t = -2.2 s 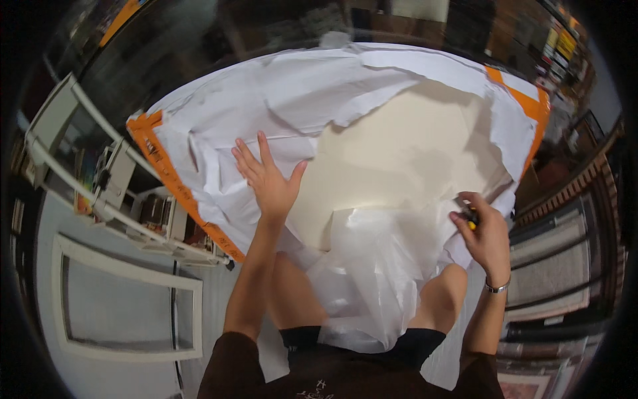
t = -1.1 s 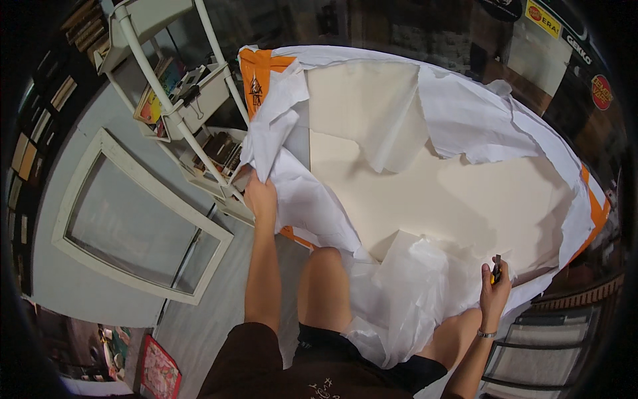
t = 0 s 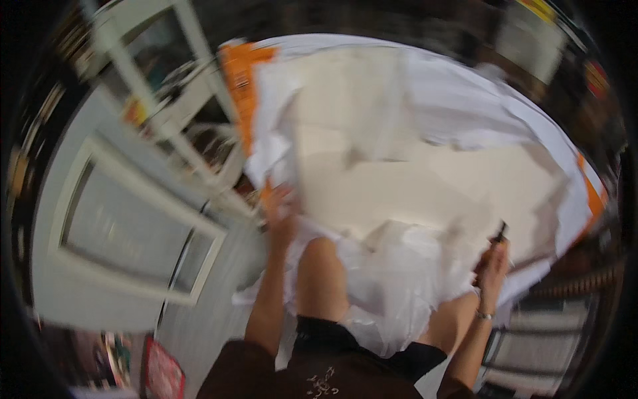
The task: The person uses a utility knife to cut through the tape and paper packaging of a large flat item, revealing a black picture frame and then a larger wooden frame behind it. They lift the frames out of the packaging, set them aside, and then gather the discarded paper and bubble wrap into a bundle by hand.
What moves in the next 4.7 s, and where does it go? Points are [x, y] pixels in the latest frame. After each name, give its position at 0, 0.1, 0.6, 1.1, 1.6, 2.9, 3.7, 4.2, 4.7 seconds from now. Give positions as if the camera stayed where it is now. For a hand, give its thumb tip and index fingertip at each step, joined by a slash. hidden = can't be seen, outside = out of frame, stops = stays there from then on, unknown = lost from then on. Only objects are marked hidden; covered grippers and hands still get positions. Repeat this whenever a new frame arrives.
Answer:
yellow utility knife: [497, 237] [492, 227] [507, 212] [512, 162] [518, 127] [533, 139] [551, 165] [550, 159] [537, 142]
large cream board: [414, 180] [414, 180] [414, 180] [414, 180] [400, 164] [428, 170] [409, 163] [399, 164] [441, 164]
white paper packaging with orange tape: [279, 150] [261, 153] [267, 117] [436, 101] [464, 73] [452, 87] stops
translucent white foam wrap: [394, 279] [394, 279] [394, 279] [345, 95] [330, 66] [277, 36] [255, 35] [256, 26] [325, 12]
left hand: [247, 229]/[232, 225] [268, 202]/[247, 195] [311, 107]/[272, 94] [294, 89]/[275, 75] [286, 36]/[297, 34] [248, 25]/[242, 8] [234, 13]/outside [204, 20]/[235, 21] [375, 123]/[381, 87]
right hand: [484, 234]/[478, 236] [489, 232]/[482, 234] [503, 218]/[506, 204] [513, 167]/[521, 134] [519, 132]/[532, 110] [527, 146]/[541, 130] [539, 165]/[555, 150] [539, 161]/[555, 146] [526, 147]/[543, 133]

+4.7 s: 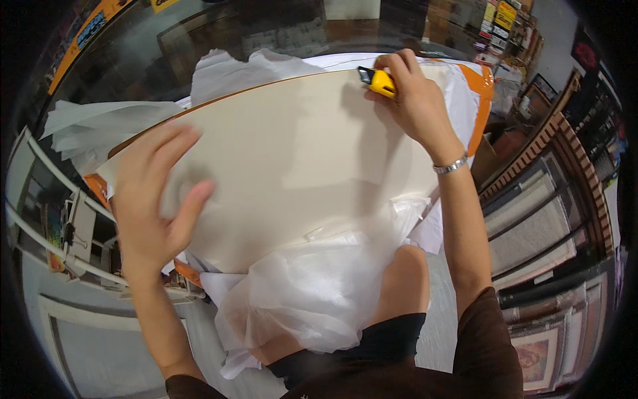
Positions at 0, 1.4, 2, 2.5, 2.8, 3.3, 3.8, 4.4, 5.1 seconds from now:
yellow utility knife: [379, 82] [462, 54] [518, 94] [479, 70] [492, 72] [504, 75] [564, 121] [601, 143] hidden
large cream board: [294, 165] [333, 154] [335, 154] [338, 143] [338, 144] [345, 152] [366, 190] [353, 185] hidden
white paper packaging with orange tape: [454, 95] [454, 181] [458, 197] [456, 181] [456, 183] [446, 194] [216, 265] stops
translucent white foam wrap: [105, 128] [477, 88] [516, 108] [495, 107] [494, 106] [512, 105] [221, 201] stops
left hand: [183, 181]/[173, 150] [232, 111]/[208, 115] [235, 108]/[210, 110] [237, 115]/[210, 114] [231, 125]/[204, 124] [231, 138]/[199, 133] [267, 201]/[257, 185] [218, 158]/[204, 170] unknown
right hand: [370, 94]/[380, 70] [473, 61]/[477, 51] [494, 87]/[513, 77] [478, 80]/[485, 76] [483, 78]/[487, 77] [491, 76]/[484, 79] [549, 113]/[547, 114] [591, 141]/[583, 106] unknown

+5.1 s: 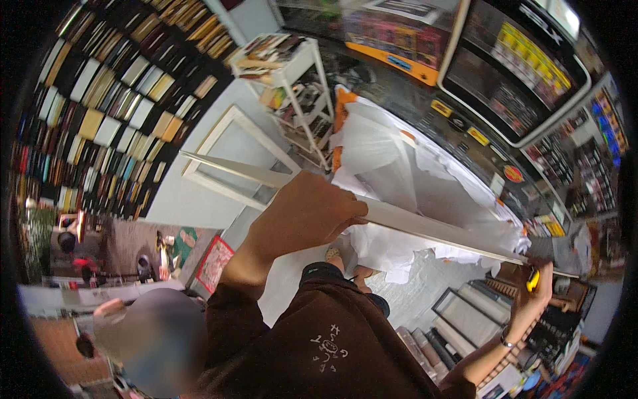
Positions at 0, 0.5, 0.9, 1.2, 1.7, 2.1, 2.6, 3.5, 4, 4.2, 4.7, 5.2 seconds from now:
yellow utility knife: [532, 279] [412, 260] [243, 221] [222, 210] [235, 168] [305, 188] [316, 296] [343, 309] [391, 304] [365, 325] [391, 327] [416, 309]
large cream board: [384, 216] [302, 244] [234, 251] [222, 246] [231, 219] [235, 204] [231, 196] [237, 174] stops
long narrow cream board: hidden hidden [437, 208] [437, 208] [437, 208] [437, 208] [437, 208] [437, 208] [437, 208] [437, 208] [439, 217] [439, 227]
left hand: [355, 221]/[349, 214] [215, 270]/[216, 261] [168, 275]/[168, 271] [167, 274]/[167, 271] [192, 236]/[192, 235] [200, 216]/[200, 217] [198, 203]/[196, 202] [252, 231]/[253, 231] [341, 220]/[343, 215] [395, 213]/[399, 204] [425, 212]/[430, 200] [404, 212]/[414, 211]
right hand: [525, 272]/[533, 263] [412, 254]/[405, 237] [248, 219]/[237, 214] [227, 208]/[218, 205] [239, 170]/[233, 163] [297, 189]/[304, 187] [307, 295]/[310, 299] [338, 305]/[342, 311] [384, 300]/[383, 306] [362, 319]/[360, 326] [388, 320]/[383, 325] [414, 302]/[411, 305]

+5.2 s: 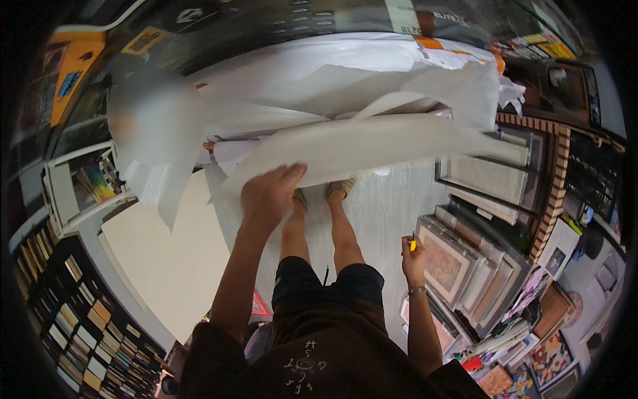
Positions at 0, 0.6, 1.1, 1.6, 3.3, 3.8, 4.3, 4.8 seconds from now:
yellow utility knife: [413, 243] [382, 219] [293, 245] [294, 252] [304, 244] [303, 242] [290, 240] [196, 267]
long narrow cream board: [359, 147] [214, 259] [190, 248] [179, 242] [178, 251] stops
small cream board with brown back: [317, 123] [317, 123] [317, 123] [317, 123] [333, 123] [343, 126] [301, 137] [215, 213]
left hand: [289, 184]/[300, 168] [189, 335]/[185, 325] [184, 299]/[184, 298] [176, 287]/[173, 289] [310, 240]/[311, 245] [309, 239]/[311, 244] [295, 236]/[297, 236] [198, 252]/[188, 246]
right hand: [404, 238]/[403, 241] [370, 218]/[368, 221] [285, 247]/[290, 247] [286, 254]/[290, 251] [328, 130]/[326, 126] [331, 129]/[333, 129] [326, 137]/[317, 135] [244, 212]/[232, 212]

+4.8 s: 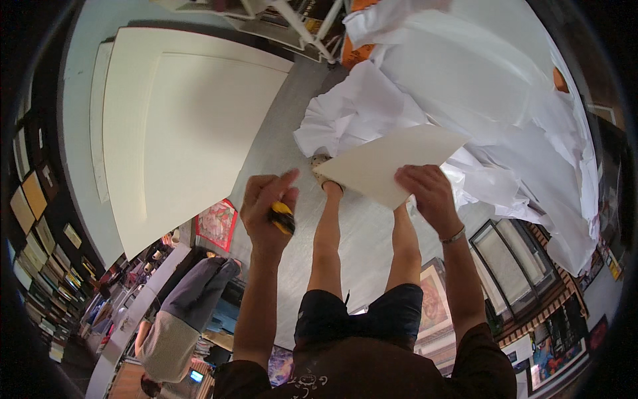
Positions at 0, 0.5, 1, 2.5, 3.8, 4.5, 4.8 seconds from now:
yellow utility knife: [282, 216] [226, 250] [187, 162] [451, 191] [492, 184] [492, 31] outside
small cream board with brown back: [391, 165] [247, 194] [213, 146] [215, 128] stops
white paper packaging with orange tape: [464, 115] [464, 115] [464, 115] [464, 115] [533, 102] [474, 67] [464, 61]
left hand: [298, 191]/[292, 174] [213, 238]/[215, 228] [190, 163]/[185, 160] [414, 144]/[395, 133] [473, 36]/outside [422, 7]/outside [411, 3]/outside
right hand: [410, 188]/[401, 177] [280, 208]/[257, 197] [351, 188]/[352, 179] [439, 195]/[443, 191] [487, 193]/[485, 189] [503, 56]/[505, 35] [480, 1]/outside

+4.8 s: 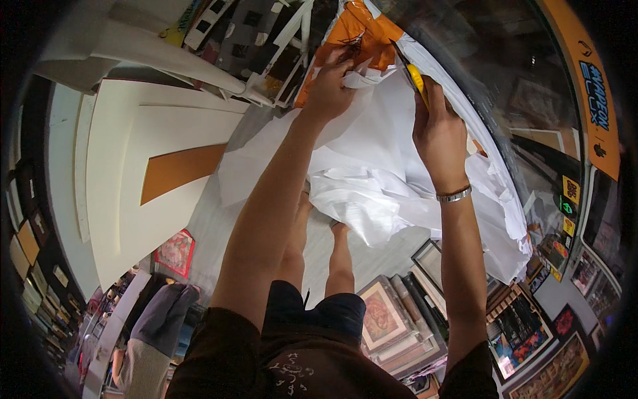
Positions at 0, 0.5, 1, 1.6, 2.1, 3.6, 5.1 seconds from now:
yellow utility knife: [414, 76] [426, 93] [425, 85] [424, 67] [420, 87] [402, 58] [418, 214]
white paper packaging with orange tape: [399, 135] [403, 132] [408, 138] [413, 139] [405, 139] [396, 134] [402, 155]
left hand: [362, 82]/[358, 62] [354, 81]/[351, 62] [345, 83]/[341, 71] [388, 68]/[364, 49] [358, 64]/[353, 55] [334, 37]/[331, 45] [387, 121]/[375, 105]
right hand: [419, 98]/[423, 81] [440, 105]/[442, 106] [440, 105]/[444, 101] [433, 84]/[435, 73] [434, 97]/[437, 91] [415, 78]/[415, 65] [413, 220]/[408, 219]

